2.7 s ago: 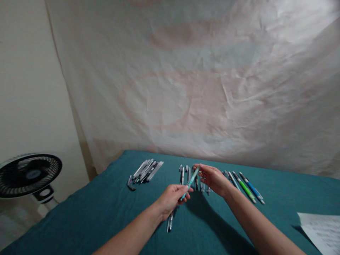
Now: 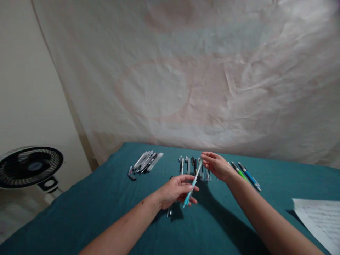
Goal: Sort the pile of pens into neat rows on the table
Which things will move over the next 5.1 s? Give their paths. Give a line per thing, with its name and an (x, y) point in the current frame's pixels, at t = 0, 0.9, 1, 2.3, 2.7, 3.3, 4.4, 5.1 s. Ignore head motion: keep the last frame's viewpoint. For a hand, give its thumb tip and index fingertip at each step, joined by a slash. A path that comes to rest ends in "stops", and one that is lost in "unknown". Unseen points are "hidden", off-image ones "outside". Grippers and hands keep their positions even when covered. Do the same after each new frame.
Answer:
turquoise pen barrel: (190, 193) (187, 232) (187, 232) (187, 232) (187, 232) (184, 232) (182, 205) (181, 204)
white pen refill: (198, 173) (190, 179) (184, 172) (184, 180) (182, 197) (179, 198) stops
pale turquoise pen top: (201, 161) (201, 163) hidden hidden (177, 186) hidden hidden hidden
left hand: (194, 188)/(196, 180) (191, 182)/(191, 185) (186, 174)/(186, 178) (186, 184)/(185, 188) (174, 188)/(174, 186) (175, 188)/(177, 188) (177, 189)/(179, 188) (177, 185)/(177, 183)
right hand: (203, 157)/(203, 154) (203, 157)/(205, 156) (191, 167)/(193, 167) (185, 170)/(185, 173) (180, 185)/(183, 188) (193, 232)/(184, 230) (193, 203)/(191, 203) (190, 212)/(187, 213)

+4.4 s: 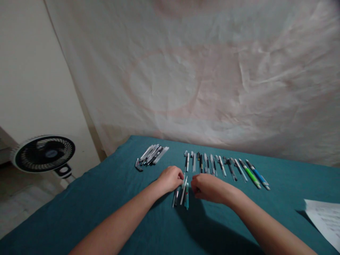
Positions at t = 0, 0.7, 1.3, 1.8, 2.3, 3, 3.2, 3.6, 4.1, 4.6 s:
frosted grey pen: (161, 155) (161, 155) (161, 155) (161, 155) (195, 154) (213, 228) (214, 229) (209, 232) (207, 232) (212, 235)
clear pen cap: hidden hidden hidden hidden (200, 147) (206, 188) (206, 188) (206, 186) (206, 184) (206, 182)
left hand: (182, 181)/(184, 180) (182, 178)/(182, 176) (161, 160)/(161, 157) (163, 161)/(160, 161) (186, 163)/(185, 166) (208, 191)/(212, 197) (209, 194)/(212, 199) (208, 192)/(209, 200) (208, 192)/(206, 199) (209, 195)/(212, 201)
right hand: (198, 196)/(197, 196) (196, 204)/(192, 205) (196, 200)/(194, 199) (199, 196)/(197, 195) (206, 151)/(201, 151) (209, 183)/(201, 187) (208, 184)/(206, 193) (206, 185)/(209, 195) (206, 184)/(208, 196) (210, 176)/(209, 187)

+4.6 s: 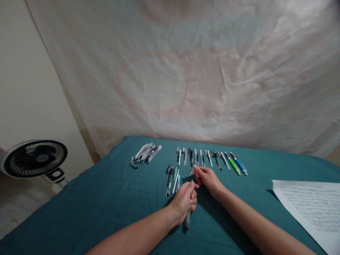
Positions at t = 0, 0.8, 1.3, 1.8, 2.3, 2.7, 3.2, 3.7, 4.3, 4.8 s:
frosted grey pen: (190, 205) (188, 198) (190, 197) (196, 185) (177, 170) (178, 171) (177, 170) stops
clear pen cap: (192, 171) (183, 170) (182, 171) (182, 171) hidden hidden hidden hidden hidden hidden
left hand: (194, 181)/(197, 187) (188, 179)/(193, 179) (192, 182)/(196, 184) (196, 184)/(199, 181) (180, 172)/(180, 172) (180, 172)/(180, 172) (179, 171)/(179, 170) stops
right hand: (195, 167)/(195, 176) (185, 165)/(187, 169) (191, 173)/(192, 180) (197, 166)/(193, 171) (194, 170)/(195, 182) (195, 173)/(195, 181) (194, 174)/(193, 182) (193, 174)/(192, 178) (193, 172)/(192, 180) (192, 175)/(191, 177)

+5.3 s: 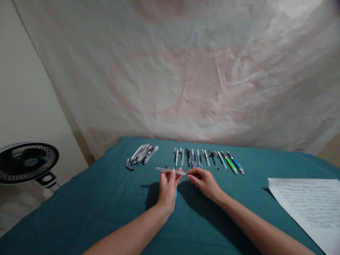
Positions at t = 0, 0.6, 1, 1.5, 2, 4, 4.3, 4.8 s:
thin black pen refill: hidden hidden hidden hidden (183, 176) (189, 182) (183, 184) (182, 192)
left hand: (174, 171)/(173, 172) (174, 171)/(173, 171) (174, 171)/(173, 171) (168, 169)/(169, 171) (167, 169)/(167, 172) (166, 171)/(168, 170) (167, 172)/(168, 170) (174, 172)/(176, 169)
right hand: (189, 177)/(187, 175) (189, 176)/(187, 174) (189, 175)/(187, 176) (189, 176)/(186, 174) (183, 177)/(181, 177) (199, 196)/(193, 188) (188, 198)/(184, 190) (187, 178)/(187, 181)

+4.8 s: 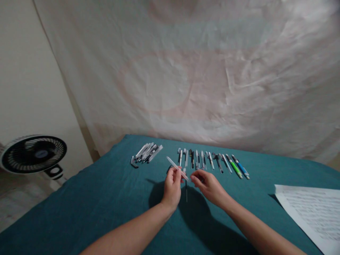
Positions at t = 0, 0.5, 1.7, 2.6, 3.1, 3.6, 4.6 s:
frosted grey pen: (177, 169) (186, 168) (189, 185) stops
frosted grey pen: hidden hidden (157, 152) (201, 180) (200, 196) (195, 197) (191, 184)
clear pen cap: hidden hidden hidden (207, 168) (202, 174) (199, 174) (195, 174)
left hand: (180, 171)/(181, 169) (187, 175)/(188, 171) (161, 154)/(159, 153) (207, 177)/(207, 179) (204, 176)/(206, 181) (203, 176)/(204, 180) (188, 165)/(191, 164)
right hand: (193, 179)/(192, 182) (190, 181)/(191, 181) (192, 189)/(189, 183) (212, 162)/(206, 165) (203, 170)/(206, 178) (202, 171)/(205, 180) (197, 171)/(196, 172)

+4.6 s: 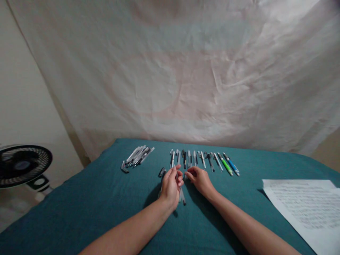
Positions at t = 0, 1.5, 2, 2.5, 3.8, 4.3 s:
frosted grey pen: (180, 187) (180, 186) (180, 183) (172, 165) stops
left hand: (176, 167)/(180, 166) (177, 168)/(179, 166) (176, 167)/(178, 165) (167, 159)/(168, 157) (177, 164)/(177, 163) (177, 164)/(176, 165)
right hand: (187, 173)/(187, 173) (189, 177)/(186, 175) (187, 174)/(187, 176) (186, 173)/(184, 183) (187, 173)/(187, 177) (190, 170)/(187, 178)

